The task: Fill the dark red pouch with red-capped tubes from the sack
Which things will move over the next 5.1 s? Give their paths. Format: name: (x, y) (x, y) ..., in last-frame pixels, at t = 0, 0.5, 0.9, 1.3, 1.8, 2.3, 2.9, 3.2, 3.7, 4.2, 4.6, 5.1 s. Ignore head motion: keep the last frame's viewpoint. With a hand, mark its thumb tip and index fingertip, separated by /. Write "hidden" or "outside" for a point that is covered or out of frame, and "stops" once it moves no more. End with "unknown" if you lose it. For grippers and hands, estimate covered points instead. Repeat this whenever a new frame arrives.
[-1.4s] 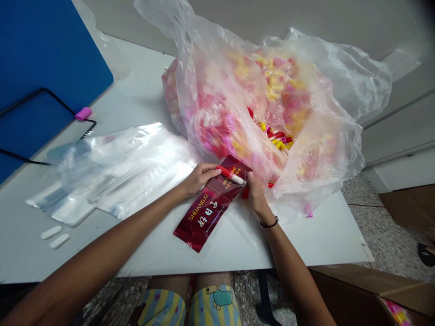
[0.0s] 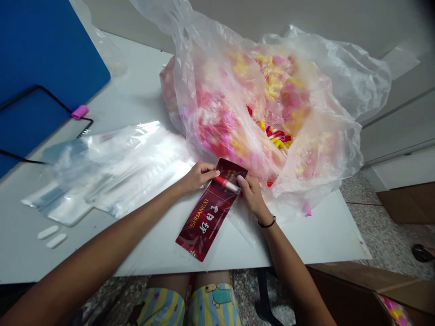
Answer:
dark red pouch: (211, 209) (214, 207) (217, 206) (216, 197) (213, 193) (203, 217) (203, 217) (201, 218) (201, 219) (201, 219) (201, 219) (198, 220)
red-capped white tube: (227, 184) (227, 185) (226, 187) (222, 181) (216, 175) (219, 199) (219, 199) (218, 200) (219, 201) (220, 202) (220, 203) (215, 202)
red-capped white tube: hidden hidden hidden hidden hidden (263, 176) (257, 167) (249, 169) (244, 173) (230, 182) (222, 189) (219, 198)
left hand: (222, 173)/(216, 182) (225, 175)/(226, 176) (225, 173)/(222, 179) (220, 162)/(214, 174) (208, 154)/(212, 166) (229, 192)/(232, 179) (228, 193)/(231, 181) (229, 196)/(232, 182) (228, 197)/(234, 179) (228, 196)/(231, 180) (229, 193)/(227, 183) (226, 177)/(226, 185)
right hand: (238, 176)/(246, 190) (233, 177)/(242, 191) (240, 175)/(240, 186) (251, 172)/(245, 174) (239, 183)/(236, 180) (271, 170)/(272, 160) (258, 169)/(261, 165) (252, 171)/(260, 156) (246, 176)/(251, 159) (236, 181)/(230, 171) (226, 189)/(225, 169) (222, 192)/(228, 165)

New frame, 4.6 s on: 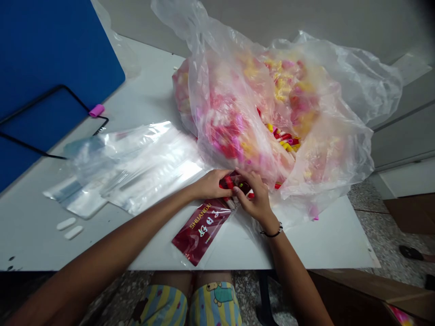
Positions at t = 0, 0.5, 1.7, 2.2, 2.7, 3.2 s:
dark red pouch: (210, 217) (207, 217) (213, 204) (209, 214) (205, 217) (206, 217)
red-capped white tube: (228, 202) (224, 201) (221, 191) (222, 202) (220, 207) (220, 208)
red-capped white tube: (232, 188) (229, 197) (226, 185) (228, 198) (226, 203) (227, 203)
red-capped white tube: hidden hidden (256, 198) (275, 171) (241, 182) (250, 177)
left hand: (238, 193)/(236, 183) (236, 177)/(235, 185) (229, 166)/(234, 167) (237, 183)/(238, 179) (239, 194)/(240, 182) (239, 199)/(241, 182)
right hand: (236, 188)/(235, 169) (232, 191)/(238, 165) (257, 200)/(249, 198) (282, 170)/(289, 165) (245, 180)/(244, 169) (255, 178)/(259, 168)

